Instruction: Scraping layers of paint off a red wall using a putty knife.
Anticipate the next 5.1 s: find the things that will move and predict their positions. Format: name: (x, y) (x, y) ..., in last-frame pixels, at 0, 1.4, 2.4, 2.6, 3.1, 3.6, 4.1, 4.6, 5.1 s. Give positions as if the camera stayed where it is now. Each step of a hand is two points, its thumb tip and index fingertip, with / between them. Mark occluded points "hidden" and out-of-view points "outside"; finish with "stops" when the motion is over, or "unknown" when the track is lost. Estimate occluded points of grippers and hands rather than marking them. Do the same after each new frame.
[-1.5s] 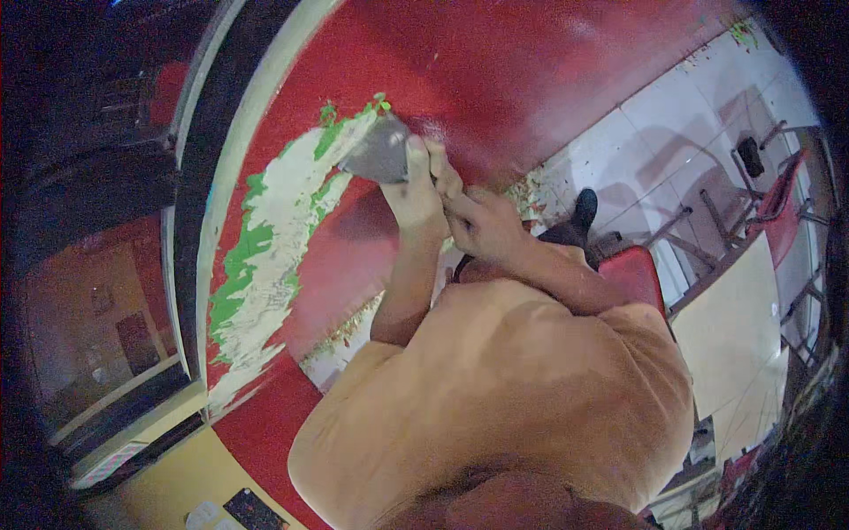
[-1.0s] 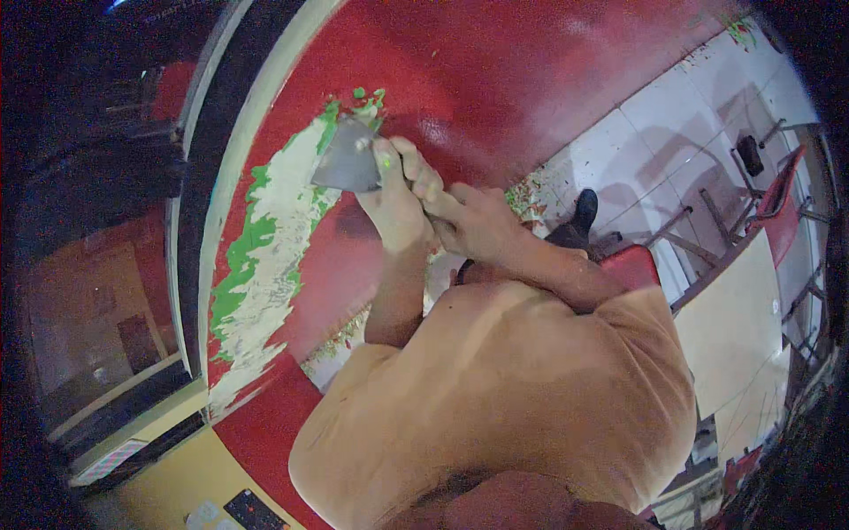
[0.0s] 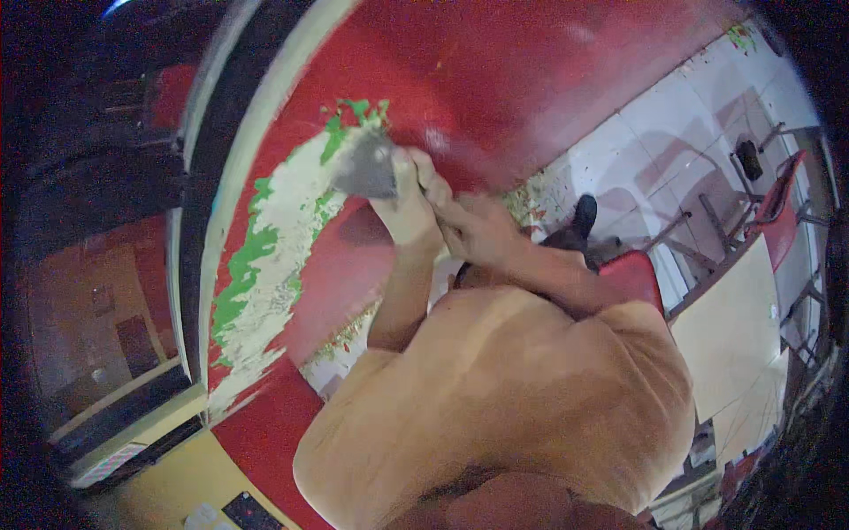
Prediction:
metal putty knife: (379, 172) (359, 137) (310, 112) (393, 164) (395, 159) (385, 157) (380, 168) (364, 170) (366, 162)
left hand: (398, 141)/(416, 157) (394, 113)/(412, 127) (347, 91)/(379, 101) (412, 137)/(428, 151) (423, 141)/(437, 157) (415, 140)/(431, 153) (406, 141)/(415, 152) (393, 147)/(409, 160) (390, 141)/(408, 152)
right hand: (444, 217)/(433, 206) (438, 200)/(432, 191) (427, 187)/(411, 179) (447, 222)/(441, 205) (458, 214)/(444, 201) (445, 224)/(434, 204) (442, 221)/(430, 201) stops

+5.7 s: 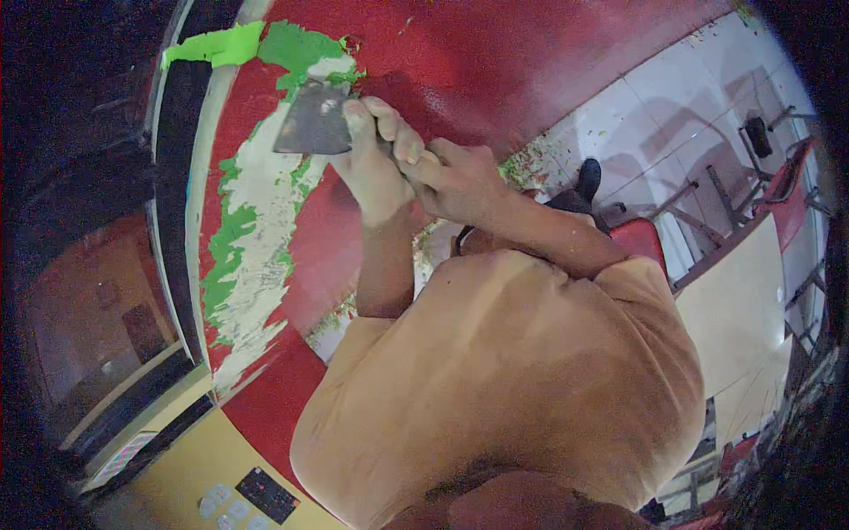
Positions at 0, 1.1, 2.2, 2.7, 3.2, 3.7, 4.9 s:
metal putty knife: (334, 126) (347, 129) (373, 116) (361, 104) (352, 101) (394, 64) (619, 1)
left hand: (348, 106)/(375, 112) (356, 108)/(384, 119) (396, 104)/(410, 116) (380, 82)/(407, 102) (371, 82)/(392, 87) (411, 49)/(440, 57) (376, 65)/(330, 32)
right hand: (423, 191)/(407, 170) (433, 188)/(413, 177) (445, 174)/(429, 165) (448, 161)/(431, 154) (431, 165)/(418, 153) (443, 125)/(443, 105) (615, 65)/(623, 22)

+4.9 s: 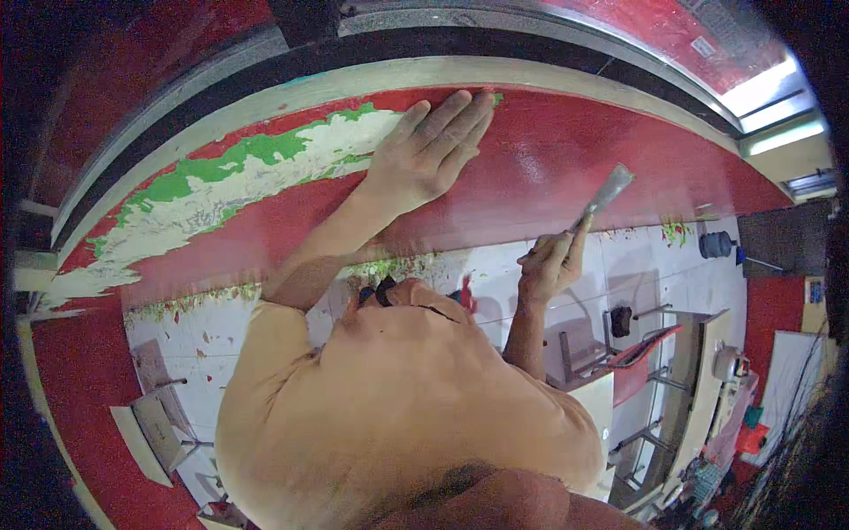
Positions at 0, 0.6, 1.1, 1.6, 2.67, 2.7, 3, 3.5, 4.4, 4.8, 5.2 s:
metal putty knife: (596, 205) (588, 215) (585, 201) (573, 219) (403, 142) (408, 150) (404, 156) (398, 156) (393, 167) (381, 149) (368, 139)
left hand: (467, 148)/(488, 117) (453, 100)/(445, 84) (457, 170)/(482, 148) (409, 177)/(380, 150) (416, 133)/(442, 158) (418, 134)/(444, 157) (419, 137)/(444, 159) (413, 139)/(436, 158) (408, 142)/(429, 158) (399, 126)/(425, 145) (385, 121)/(415, 140)
right hand: (568, 237)/(586, 216) (567, 243)/(579, 224) (563, 233)/(577, 212) (559, 250)/(567, 230) (412, 228)/(422, 204) (415, 227)/(425, 203) (417, 224)/(425, 205) (412, 228)/(420, 208) (403, 230)/(410, 210) (398, 223)/(404, 204) (389, 218)/(396, 195)

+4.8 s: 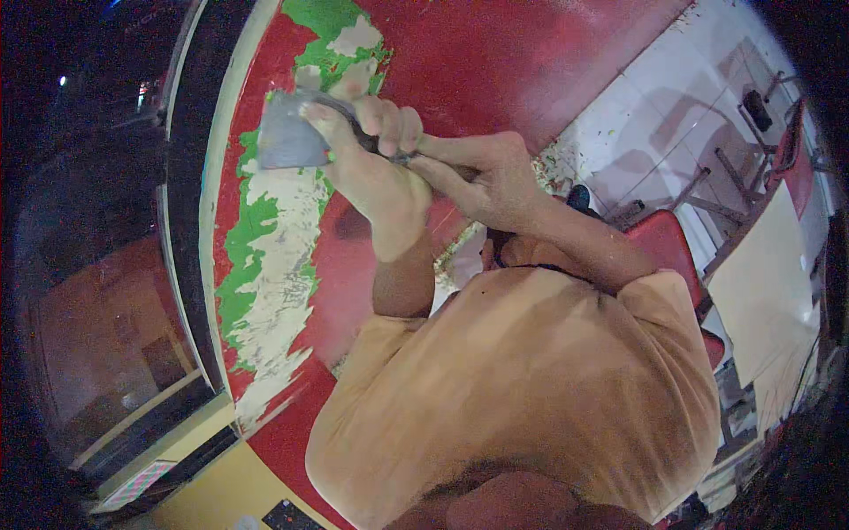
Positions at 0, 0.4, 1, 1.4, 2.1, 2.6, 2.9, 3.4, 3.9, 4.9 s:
metal putty knife: (326, 136) (296, 149) (335, 142) (346, 142) (333, 101) (343, 89) (314, 75) (350, 125) (342, 114) (374, 118)
left hand: (302, 111)/(359, 89) (278, 129)/(329, 103) (319, 115)/(365, 94) (327, 114)/(379, 96) (335, 73)/(396, 63) (344, 57)/(402, 48) (312, 47)/(372, 32) (336, 87)/(387, 71) (357, 94)/(391, 79) (379, 90)/(411, 76)
right hand: (426, 172)/(417, 148) (406, 180)/(390, 154) (432, 176)/(418, 154) (436, 177)/(421, 155) (453, 153)/(442, 131) (452, 135)/(444, 113) (432, 127)/(421, 105) (443, 158)/(431, 137) (458, 160)/(443, 140) (463, 152)/(452, 134)

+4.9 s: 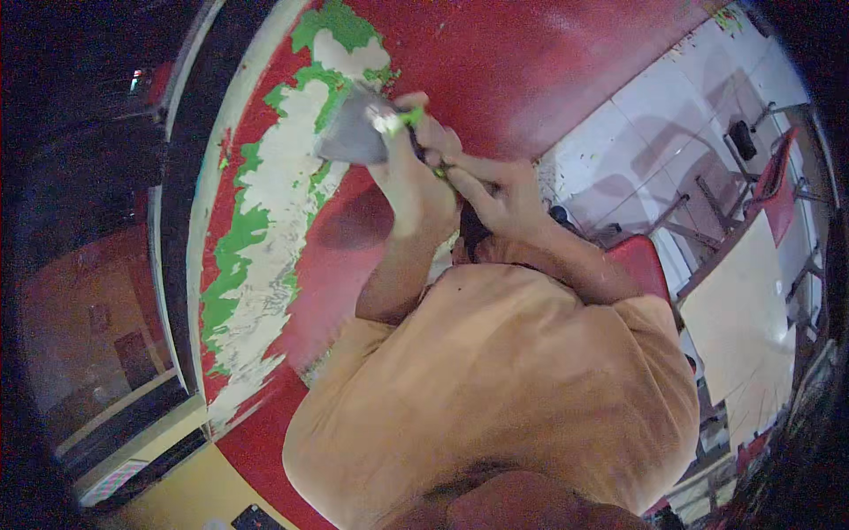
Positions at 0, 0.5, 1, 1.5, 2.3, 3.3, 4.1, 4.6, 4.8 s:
metal putty knife: (374, 135) (392, 130) (402, 123) (394, 112) (387, 127) (362, 134) (382, 146) (370, 133) (338, 117)
left hand: (384, 109)/(416, 98) (407, 98)/(441, 95) (417, 99)/(449, 95) (406, 80)/(442, 82) (394, 84)/(436, 87) (357, 106)/(404, 100) (371, 117)/(416, 112) (367, 103)/(412, 90) (343, 88)/(396, 74)
right hand: (456, 176)/(446, 157) (475, 177)/(466, 157) (476, 174)/(471, 154) (471, 160)/(465, 150) (467, 171)/(458, 154) (457, 174)/(447, 153) (465, 179)/(451, 166) (459, 174)/(448, 158) (446, 167)/(436, 151)

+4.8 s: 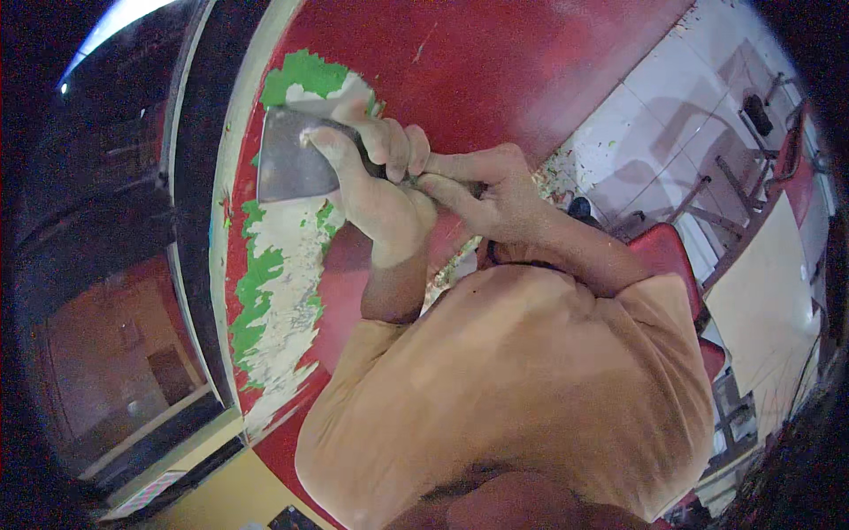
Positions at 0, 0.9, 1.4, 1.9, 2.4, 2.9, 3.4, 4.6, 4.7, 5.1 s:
metal putty knife: (324, 162) (321, 176) (342, 171) (324, 168) (321, 171) (509, 19) (582, 72) (582, 97) (586, 97) (592, 102)
left hand: (319, 139)/(370, 111) (307, 149)/(357, 120) (326, 142)/(380, 119) (310, 138)/(365, 113) (316, 141)/(368, 118) (297, 145)/(256, 135) (263, 128)/(244, 126) (257, 112)/(232, 108) (255, 110)/(234, 107) (231, 114)/(225, 122)
right hand: (441, 191)/(430, 176) (434, 191)/(421, 175) (449, 196)/(436, 185) (441, 191)/(424, 173) (438, 195)/(422, 175) (562, 98)/(530, 71) (620, 137)/(594, 99) (619, 158)/(596, 123) (620, 157)/(599, 123) (624, 156)/(603, 127)

